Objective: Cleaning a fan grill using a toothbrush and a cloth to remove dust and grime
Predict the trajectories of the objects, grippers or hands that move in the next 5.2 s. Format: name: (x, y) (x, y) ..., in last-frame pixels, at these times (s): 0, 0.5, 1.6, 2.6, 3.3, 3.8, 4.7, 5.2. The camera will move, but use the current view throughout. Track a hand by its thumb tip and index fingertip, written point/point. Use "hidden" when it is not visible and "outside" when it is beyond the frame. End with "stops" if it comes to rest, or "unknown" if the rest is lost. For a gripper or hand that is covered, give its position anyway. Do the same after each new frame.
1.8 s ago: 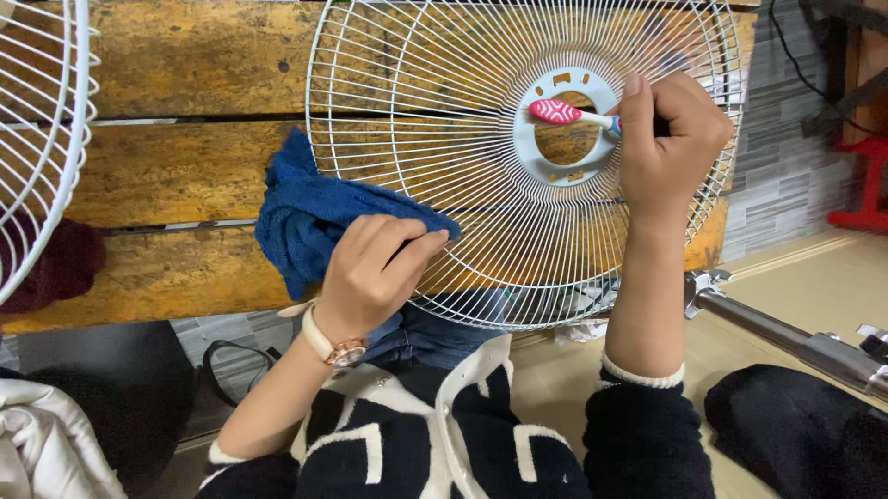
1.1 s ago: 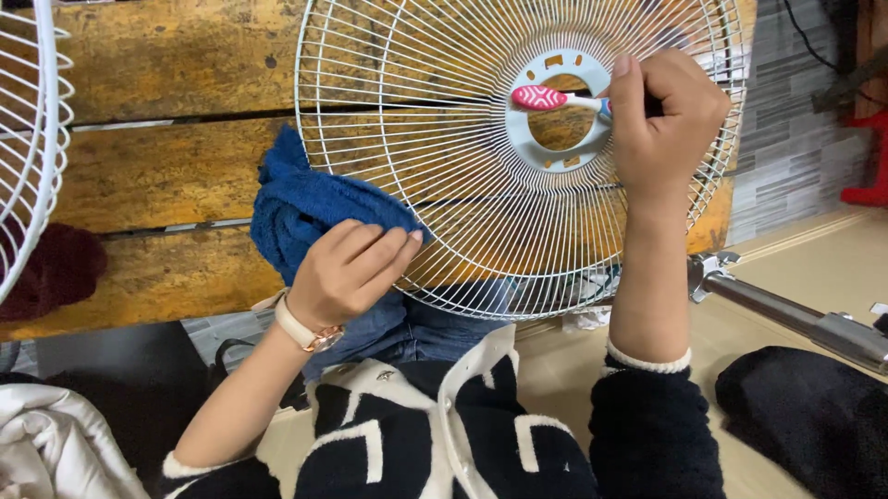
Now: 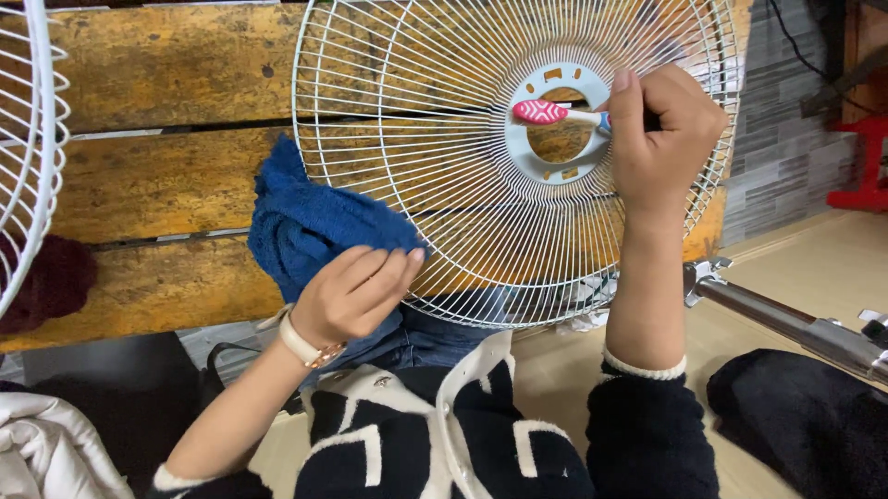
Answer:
blue cloth: (319, 226) (315, 225) (322, 231) (318, 229) (310, 225) (344, 244) stops
left hand: (410, 258)/(424, 251) (420, 279)/(426, 254) (429, 297)/(422, 266) (399, 302)/(402, 282) (385, 263)/(388, 243) (455, 264)/(466, 251) (433, 299)/(449, 263) (428, 320)/(436, 296)

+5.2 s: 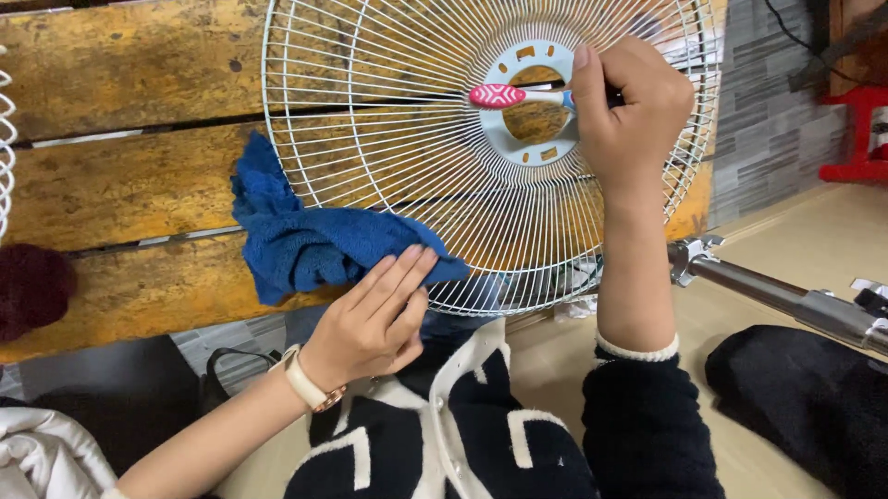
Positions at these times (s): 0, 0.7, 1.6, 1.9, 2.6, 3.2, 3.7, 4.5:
blue cloth: (322, 238) (316, 243) (321, 243) (321, 246) (314, 246) (326, 237) (306, 225) (284, 167)
pink and blue toothbrush: (549, 97) (565, 104) (561, 104) (552, 105) (554, 106) (562, 102) (579, 102) (537, 204)
white wire fan grill with open hub: (523, 104) (525, 103) (521, 106) (521, 107) (522, 107) (524, 106) (527, 100) (546, 89)
left hand: (415, 314)/(422, 289) (391, 334)/(395, 299) (420, 301)/(423, 290) (420, 299)/(426, 283) (405, 314)/(399, 311) (440, 288)/(438, 238) (406, 283)/(390, 228) (354, 164)/(341, 104)
right hand: (588, 47)/(590, 90) (599, 49)/(591, 93) (594, 48)/(591, 95) (591, 49)/(592, 96) (593, 51)/(588, 96) (596, 49)/(593, 92) (603, 43)/(599, 93) (557, 117)/(551, 86)

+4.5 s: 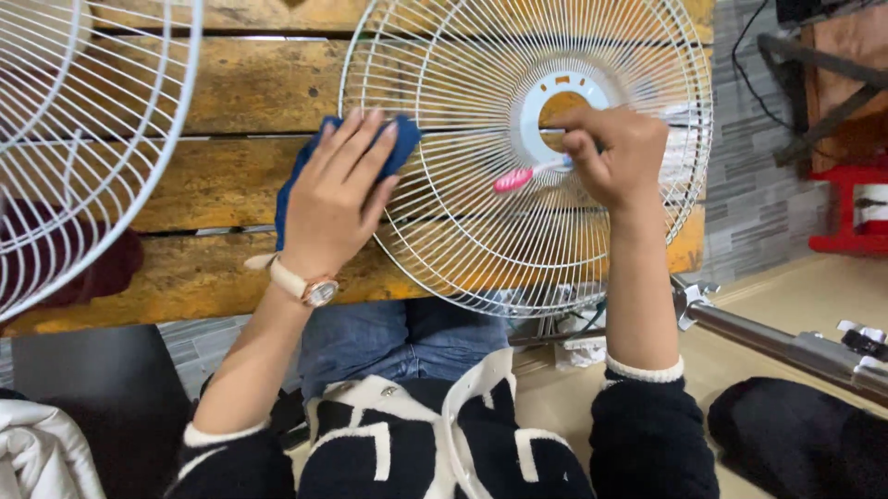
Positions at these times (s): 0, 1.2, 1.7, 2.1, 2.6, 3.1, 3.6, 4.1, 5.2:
blue cloth: (340, 169) (287, 234) (233, 322) (216, 343) (119, 394) (229, 315) (628, 128) (548, 124) (545, 139)
pink and blue toothbrush: (552, 166) hidden (760, 61) (729, 35) outside outside outside hidden hidden
white wire fan grill with open hub: (551, 125) (533, 143) (533, 143) (533, 143) (533, 143) (533, 143) (539, 143) (537, 147) (539, 131)
left hand: (395, 172)/(392, 121) (243, 288)/(221, 278) (141, 387)/(132, 345) (365, 208)/(339, 171) (235, 428)/(246, 244) (164, 323)/(111, 314) (507, 272)/(495, 217) (518, 260)/(483, 186) (519, 259)/(486, 189)
right hand: (561, 135)/(556, 118) (795, 62)/(778, 71) (735, 84)/(750, 68) unknown

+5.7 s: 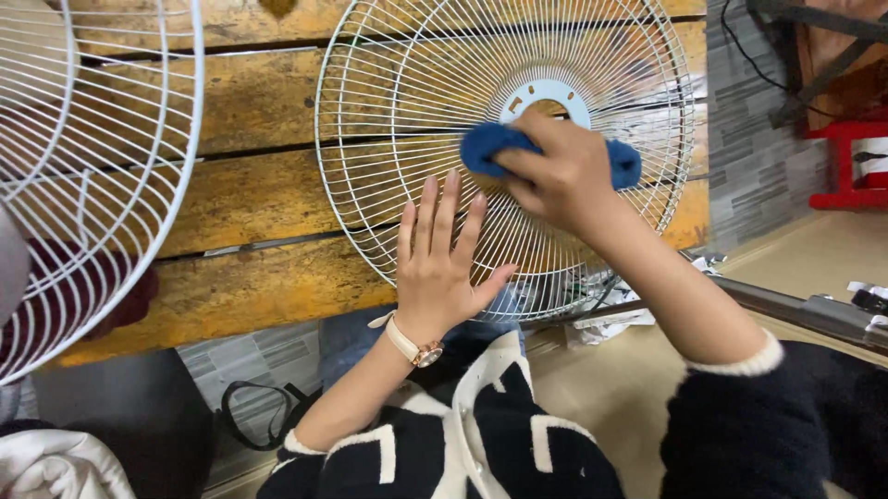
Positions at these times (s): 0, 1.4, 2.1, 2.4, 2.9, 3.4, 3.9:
blue cloth: (538, 152) (508, 88) (505, 143) (502, 171) (495, 107) (512, 162) (530, 216)
left hand: (519, 262)/(481, 192) (527, 270)/(421, 197) (525, 273)/(417, 213) (525, 277)/(420, 222) (522, 275)/(419, 218) (517, 268)/(413, 218) (499, 296)/(403, 225)
right hand: (501, 167)/(500, 156) (470, 96)/(467, 89) (450, 162)/(451, 160) (456, 194)/(470, 185) (459, 113)/(461, 113) unknown

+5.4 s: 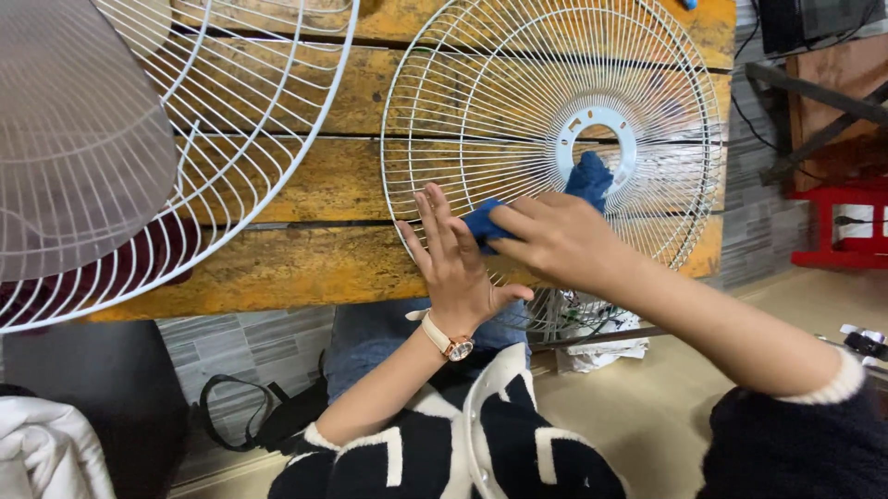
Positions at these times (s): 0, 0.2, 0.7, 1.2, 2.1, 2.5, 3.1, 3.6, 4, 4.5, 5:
blue cloth: (548, 201) (532, 192) (525, 52) (505, 76) (505, 85) (485, 48) (599, 258) (633, 283) (571, 201) (738, 249) (682, 206)
white wire fan grill with open hub: (580, 152) (577, 148) (580, 147) (579, 136) (580, 135) (577, 134) (609, 148) stops
left hand: (537, 294)/(458, 218) (535, 292)/(453, 219) (534, 251)/(471, 199) (538, 251)/(452, 203) (535, 251)/(450, 208) (553, 275)/(446, 211) (546, 288)/(453, 203) (537, 301)/(466, 203) (536, 294)/(443, 203) (530, 300)/(448, 203) (530, 301)/(451, 201)
right hand: (493, 245)/(503, 240) (487, 222)/(495, 219) (513, 65)/(518, 30) (484, 89)/(498, 58) (482, 86)/(499, 70) (477, 61)/(496, 47) (554, 291)/(549, 253) (591, 290)/(598, 265) (477, 199)/(488, 177) (725, 246)/(748, 235) (660, 211)/(731, 151)

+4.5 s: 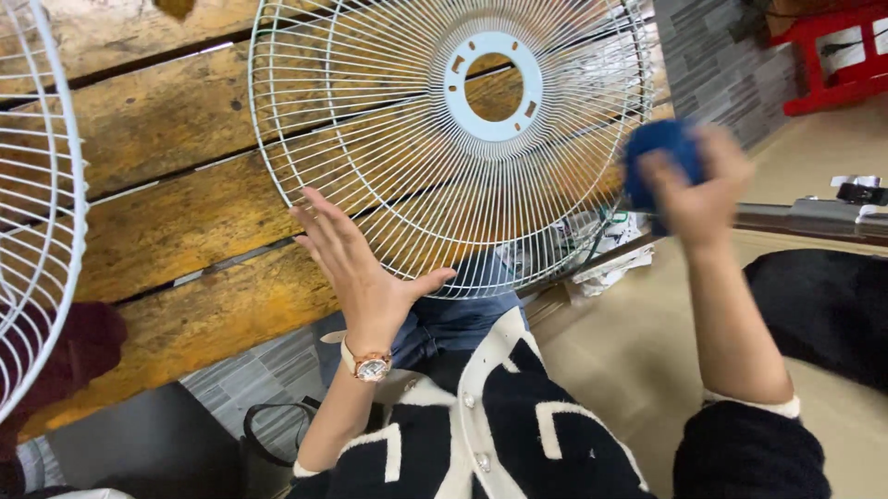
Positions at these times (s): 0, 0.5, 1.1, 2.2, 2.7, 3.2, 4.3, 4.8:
blue cloth: (659, 164) (570, 140) (465, 259) (484, 84) hidden hidden outside (550, 5)
white wire fan grill with open hub: (481, 91) (484, 91) (489, 101) (464, 94) (462, 88) (464, 88) (479, 96) (470, 99)
left hand: (464, 274)/(328, 206) (461, 276)/(330, 204) (418, 246)/(340, 197) (460, 281)/(335, 206) (454, 274)/(329, 203) (507, 276)/(445, 193) (517, 235)/(477, 172) (510, 235)/(471, 172)
right hand: (643, 165)/(668, 145) (553, 151)/(599, 65) (462, 328)/(410, 286) (355, 144)/(348, 135) unknown

